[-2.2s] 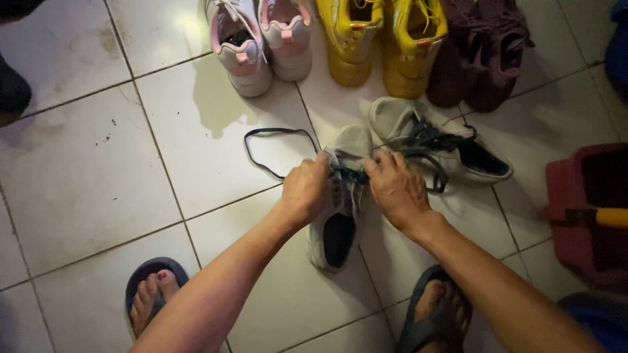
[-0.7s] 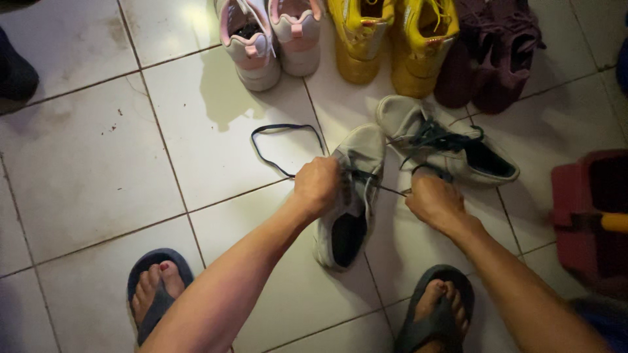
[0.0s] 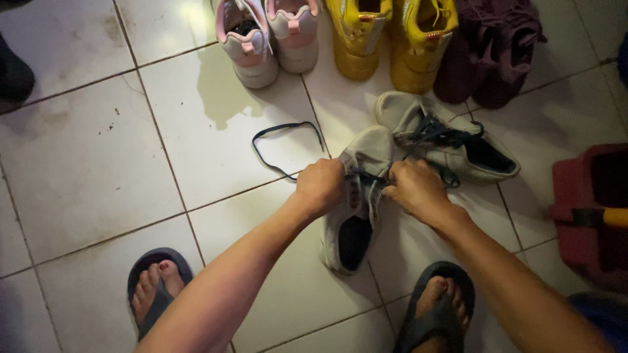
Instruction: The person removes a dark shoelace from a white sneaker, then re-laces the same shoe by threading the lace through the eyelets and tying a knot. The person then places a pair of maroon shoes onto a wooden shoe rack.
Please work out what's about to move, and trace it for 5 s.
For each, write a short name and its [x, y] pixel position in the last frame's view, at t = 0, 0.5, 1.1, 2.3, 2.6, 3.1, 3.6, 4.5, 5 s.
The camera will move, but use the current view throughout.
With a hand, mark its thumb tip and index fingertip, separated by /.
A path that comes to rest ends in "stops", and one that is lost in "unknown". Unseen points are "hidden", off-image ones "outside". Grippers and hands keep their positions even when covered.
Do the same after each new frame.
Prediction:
dark shoelace: [365, 177] [363, 177] [363, 179] [356, 164] [325, 165] [317, 171] [321, 168] [328, 162] [365, 141]
left hand: [336, 182]/[333, 181] [331, 177]/[330, 177] [332, 182]/[330, 179] [342, 152]/[342, 155] [382, 164]/[388, 142] [380, 156]/[387, 147] [392, 153]/[390, 149] [396, 170]/[389, 171] [353, 148]/[348, 148]
right hand: [384, 193]/[392, 181] [377, 190]/[384, 197] [380, 194]/[382, 200] [426, 148]/[422, 145] [386, 153]/[383, 155] [389, 151]/[383, 154] [398, 146]/[391, 148] [462, 100]/[456, 115] [546, 102]/[532, 108]

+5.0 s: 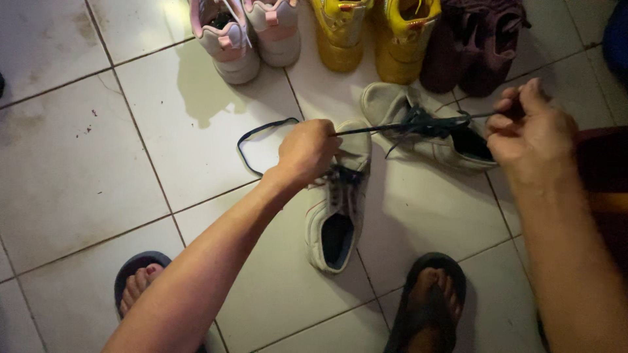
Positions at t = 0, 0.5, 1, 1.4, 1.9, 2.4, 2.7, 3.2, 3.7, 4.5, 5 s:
dark shoelace: [351, 132] [385, 137] [342, 161] [340, 164] [345, 174] [345, 173] [344, 173] [345, 172] [344, 172] [343, 172] [344, 166]
left hand: [340, 141]/[334, 141] [371, 153]/[389, 122] [320, 195]/[309, 183] [328, 224]/[313, 195] [306, 211]/[306, 191] [327, 202]/[322, 194] [329, 200]/[328, 195] [328, 198]/[335, 184] [317, 197]/[333, 185] [324, 199]/[337, 187] [330, 178]/[326, 181]
right hand: [538, 80]/[524, 88] [551, 80]/[548, 81] [457, 106]/[459, 108] [364, 166]/[364, 164] [406, 155]/[408, 156] [347, 191]/[346, 197] [349, 191]/[349, 194] [353, 183]/[352, 189] [348, 182]/[348, 186] [345, 184]/[344, 187] [341, 185]/[341, 184]

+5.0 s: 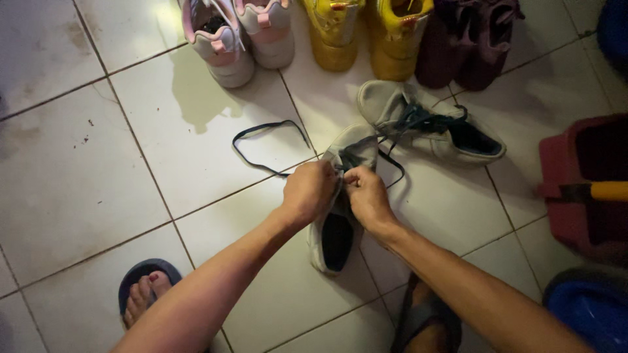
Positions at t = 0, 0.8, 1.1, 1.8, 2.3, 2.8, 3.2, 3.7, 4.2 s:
dark shoelace: [344, 164] [346, 152] [344, 151] [331, 152] [322, 151] [315, 138] [311, 150] [310, 152] [308, 157]
left hand: [331, 176]/[327, 178] [335, 173]/[331, 159] [334, 168]/[332, 151] [340, 183]/[333, 181] [336, 169]/[333, 170] [338, 187]/[331, 182] [336, 173]/[332, 174] [326, 171]/[326, 179] [312, 175]/[296, 154]
right hand: [342, 182]/[342, 181] [338, 185]/[342, 177] [338, 178]/[338, 172] [371, 6]/[354, 17] [346, 182]/[340, 174] [319, 147]/[317, 152] [362, 141]/[356, 132] [361, 169]/[361, 164] [376, 167]/[367, 162]

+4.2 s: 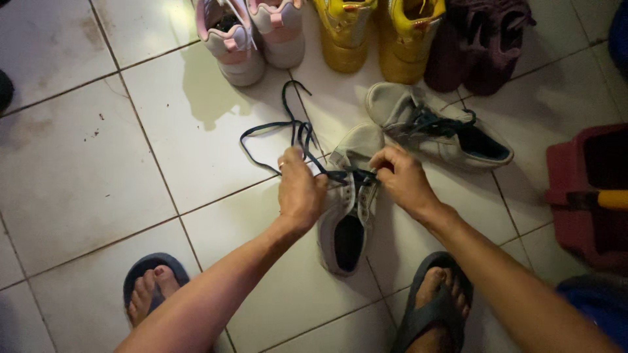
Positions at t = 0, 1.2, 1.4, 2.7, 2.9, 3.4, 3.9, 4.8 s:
dark shoelace: [314, 158] [306, 148] stops
left hand: [317, 176]/[302, 155] [330, 178]/[329, 165] [333, 175]/[330, 174] [325, 177]/[327, 172] [330, 174]/[328, 177] [335, 175]/[329, 177] [341, 181]/[337, 186] [341, 179]/[334, 185]
right hand: [381, 169]/[372, 164] [371, 172]/[370, 165] [354, 173]/[354, 165] [361, 168]/[360, 168] [377, 159]/[371, 156] [376, 161]/[371, 158] [369, 179]/[359, 174] [385, 165]/[382, 154]

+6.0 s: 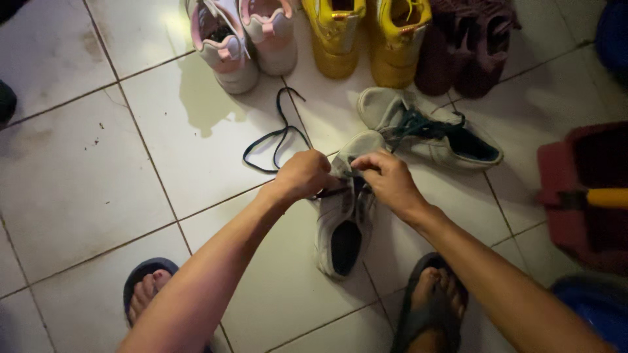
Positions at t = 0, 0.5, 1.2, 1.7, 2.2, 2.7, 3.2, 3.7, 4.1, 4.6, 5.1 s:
off-white sneaker: [347, 204] [365, 205] stops
dark shoelace: [292, 147] [308, 216] [338, 191] [338, 191] [338, 191] [338, 191] [338, 191] [338, 191] [338, 191] [304, 136] [347, 141]
left hand: [329, 181]/[320, 181] [333, 171]/[330, 168] unknown
right hand: [365, 172]/[353, 167] [363, 188]/[352, 180] outside unknown

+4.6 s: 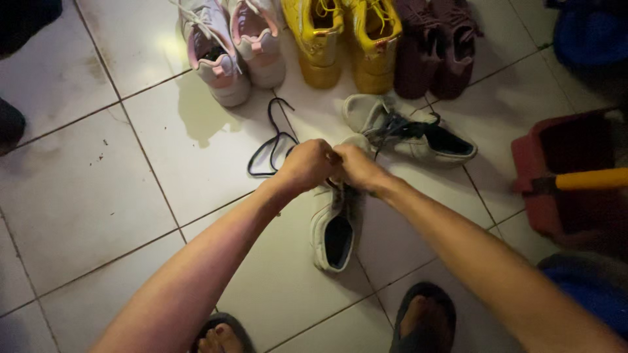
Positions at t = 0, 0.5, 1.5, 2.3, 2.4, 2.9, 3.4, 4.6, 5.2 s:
dark shoelace: [290, 153] [318, 158] [318, 159] [349, 153] [351, 153] [356, 158] [356, 158] [370, 159] [319, 155]
left hand: [338, 170]/[327, 152] [331, 108]/[335, 93] [344, 104]/[341, 100] [256, 44]/[256, 55] [257, 39]/[253, 49] [314, 92]/[305, 85] [336, 112]/[327, 94] [355, 153]/[360, 110] [305, 74]/[313, 64]
right hand: [327, 171]/[324, 170] [343, 157]/[339, 145] [342, 121]/[338, 112] [406, 98]/[396, 106] [407, 101]/[397, 110] [408, 109]/[397, 119] [410, 108]/[399, 119] [359, 140]/[351, 145] [347, 188]/[341, 178]

